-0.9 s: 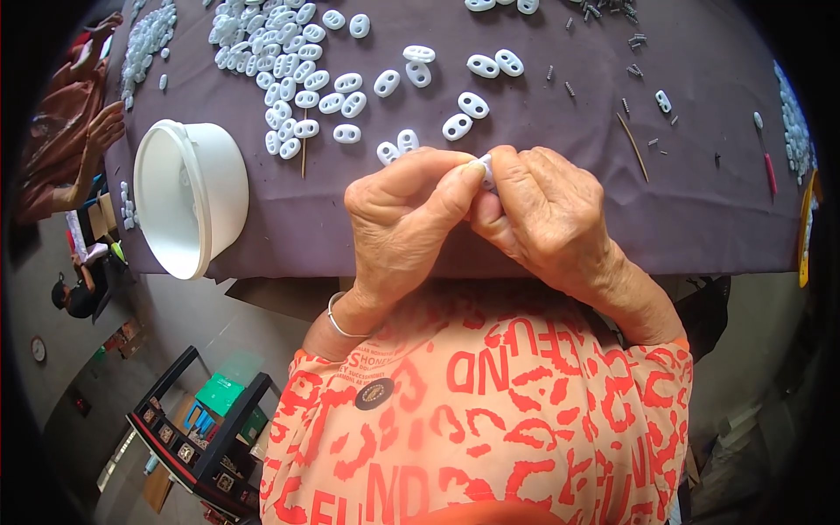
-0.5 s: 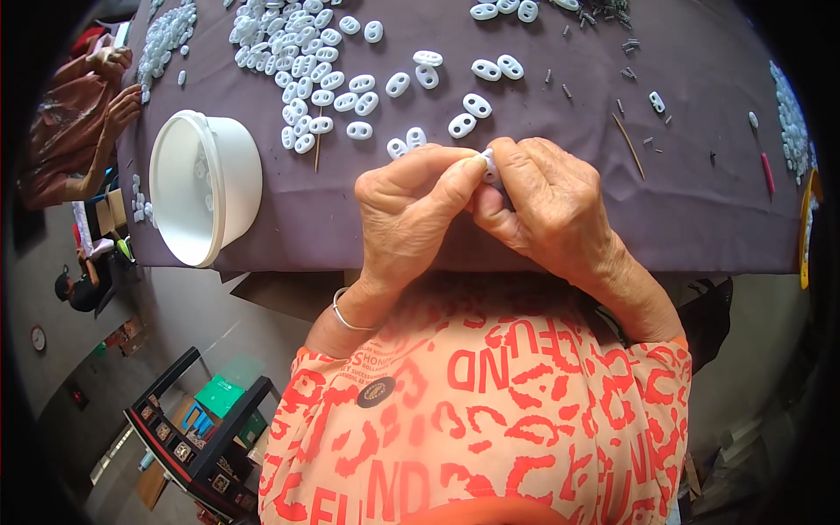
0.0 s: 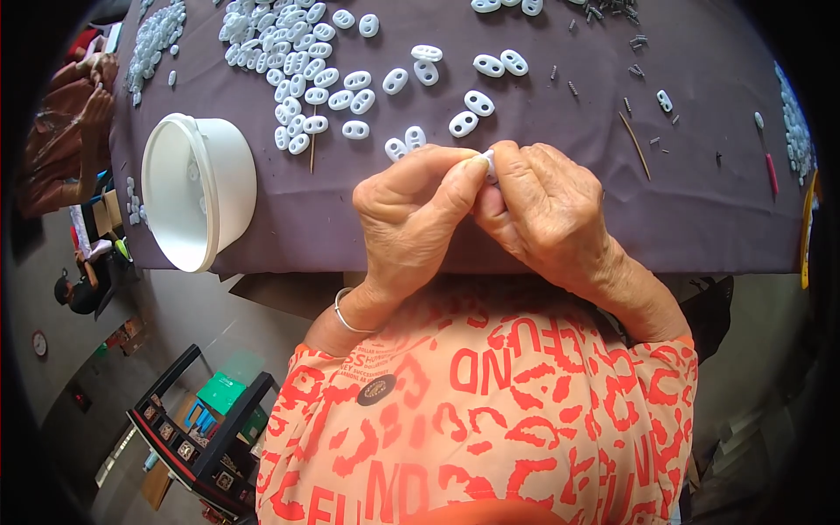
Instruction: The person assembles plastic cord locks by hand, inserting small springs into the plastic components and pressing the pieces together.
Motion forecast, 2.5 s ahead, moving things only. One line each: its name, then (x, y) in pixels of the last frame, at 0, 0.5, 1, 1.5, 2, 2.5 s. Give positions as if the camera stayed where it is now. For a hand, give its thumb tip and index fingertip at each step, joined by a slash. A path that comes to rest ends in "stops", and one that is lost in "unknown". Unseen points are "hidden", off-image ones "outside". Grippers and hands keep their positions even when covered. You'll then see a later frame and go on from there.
white plastic cord lock: (488, 165) (488, 155) (485, 165) (478, 167) (482, 166) (332, 185)
left hand: (476, 166)/(482, 162) (465, 154)/(483, 154) (464, 166)/(478, 163) (456, 165)/(473, 165) (460, 166)/(476, 165) (305, 194)/(309, 183)
right hand: (490, 179)/(493, 153) (504, 171)/(505, 118) (497, 179)/(493, 140) (490, 184)/(483, 136) (496, 180)/(488, 145) (515, 174)/(510, 131)

